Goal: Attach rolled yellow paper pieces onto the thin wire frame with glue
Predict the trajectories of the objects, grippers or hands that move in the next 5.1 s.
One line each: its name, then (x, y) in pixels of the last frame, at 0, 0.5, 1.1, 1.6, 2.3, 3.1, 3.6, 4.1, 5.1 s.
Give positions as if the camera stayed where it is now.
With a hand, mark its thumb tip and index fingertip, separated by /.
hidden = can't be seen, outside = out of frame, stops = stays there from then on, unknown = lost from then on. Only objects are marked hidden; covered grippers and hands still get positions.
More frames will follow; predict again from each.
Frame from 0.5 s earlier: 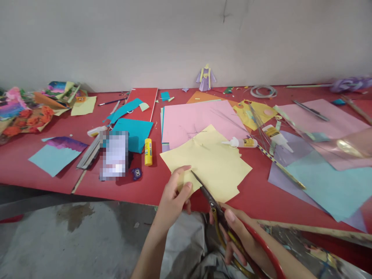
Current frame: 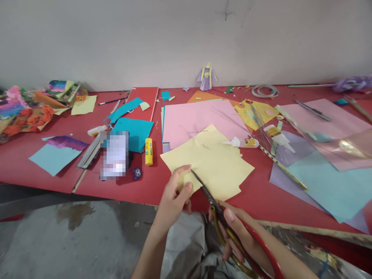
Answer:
scissors with red and brass handles: (217, 209) (215, 204) (215, 204) (214, 204) (232, 212) (231, 232) (231, 245) (241, 246) (238, 234)
large pale yellow paper sheet: (208, 164) (209, 164) (208, 164) (208, 163) (216, 168) (225, 169) (229, 168) stops
left hand: (192, 181)/(189, 167) (192, 181)/(186, 164) (191, 182)/(183, 162) (192, 182)/(184, 162) (189, 177)/(189, 167) (211, 181)/(201, 164) (214, 183)/(207, 164) unknown
right hand: (219, 208)/(219, 232) (214, 206)/(215, 226) (217, 204)/(213, 221) (217, 201)/(210, 219) (236, 213)/(227, 231) unknown

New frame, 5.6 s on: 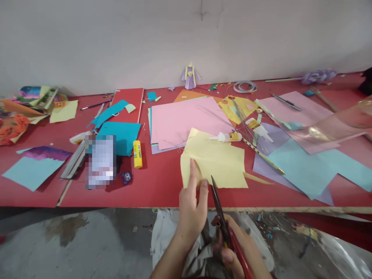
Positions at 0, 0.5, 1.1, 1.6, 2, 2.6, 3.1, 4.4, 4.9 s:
scissors with red and brass handles: (224, 224) (222, 223) (221, 222) (221, 224) (220, 221) (219, 218) (218, 216) (217, 209) (222, 215)
right hand: (227, 253)/(210, 217) (226, 250)/(209, 215) (221, 247)/(211, 215) (216, 247)/(210, 214) (219, 247)/(209, 213) (215, 246)/(209, 216) (213, 242)/(209, 213) (207, 223)/(207, 207) (218, 231)/(214, 218)

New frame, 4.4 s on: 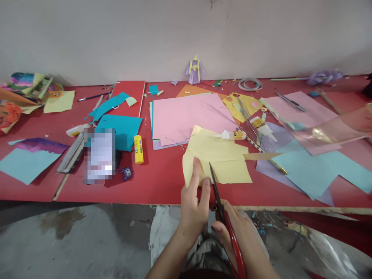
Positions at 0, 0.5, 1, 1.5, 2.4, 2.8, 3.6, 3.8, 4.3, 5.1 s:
scissors with red and brass handles: (220, 208) (227, 213) (219, 182) (214, 161) (229, 164) stops
large pale yellow paper sheet: (216, 156) (217, 158) (217, 161) (211, 172) stops
small yellow paper rectangle: hidden hidden (213, 191) (209, 200) (227, 236) (218, 175) (208, 143) (207, 144) (213, 151) (219, 144)
right hand: (211, 221)/(209, 204) (223, 230)/(216, 216) unknown

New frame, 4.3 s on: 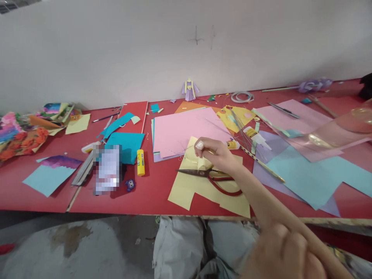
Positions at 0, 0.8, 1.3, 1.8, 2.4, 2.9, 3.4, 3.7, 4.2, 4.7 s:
small yellow paper rectangle: (204, 161) (210, 154) (212, 155) (214, 153) (215, 152) (212, 152) (209, 152) (208, 152) (207, 155) (209, 158)
left hand: (301, 251)/(301, 255) (310, 256)/(300, 255) (313, 266)/(302, 260) (292, 243)/(283, 219) (308, 264)/(303, 267) (325, 276)/(309, 267) (301, 252)/(292, 230) unknown
right hand: (205, 153)/(203, 158) (212, 146)/(209, 150) (212, 145)/(209, 149) (215, 142)/(212, 146) (216, 142)/(212, 146) (213, 143)/(210, 148) (212, 145)/(208, 150) (211, 145)/(204, 148) (210, 146)/(202, 149) (199, 146)/(200, 147)

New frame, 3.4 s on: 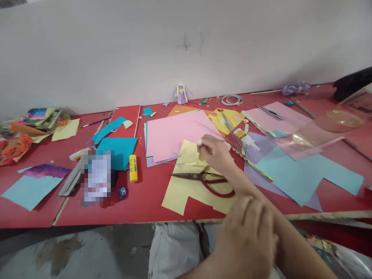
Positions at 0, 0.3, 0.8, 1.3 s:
right hand: (205, 149)/(201, 154) (203, 148)/(197, 152) (203, 150)/(195, 152) (192, 150)/(194, 151)

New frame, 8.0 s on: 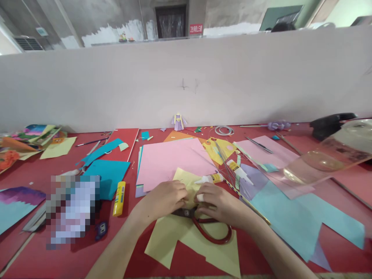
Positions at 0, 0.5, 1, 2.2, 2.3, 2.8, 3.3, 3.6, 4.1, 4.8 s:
small yellow paper rectangle: (193, 196) (212, 198) (210, 187) (206, 197) (205, 198) (208, 196) (210, 198) (210, 197) (208, 191) (203, 190)
thin rolled yellow paper stick: hidden (165, 172) (168, 179) (178, 178) (179, 179) (178, 178) (182, 180) (178, 183) stops
left hand: (187, 203)/(184, 203) (172, 174)/(174, 174) (174, 180)/(177, 179) (178, 175)/(182, 178) (179, 175)/(183, 178) (179, 175)/(182, 176) (182, 177)/(188, 179) (190, 181)/(199, 184) (199, 191)/(200, 192) (196, 188)/(199, 191)
right hand: (197, 209)/(198, 208) (201, 196)/(200, 198) (214, 180)/(212, 178) (203, 184)/(202, 178) (202, 185)/(201, 178) (202, 191)/(201, 179) (204, 192)/(201, 179) (203, 192)/(201, 178) (204, 185)/(205, 175) (203, 187)/(201, 177)

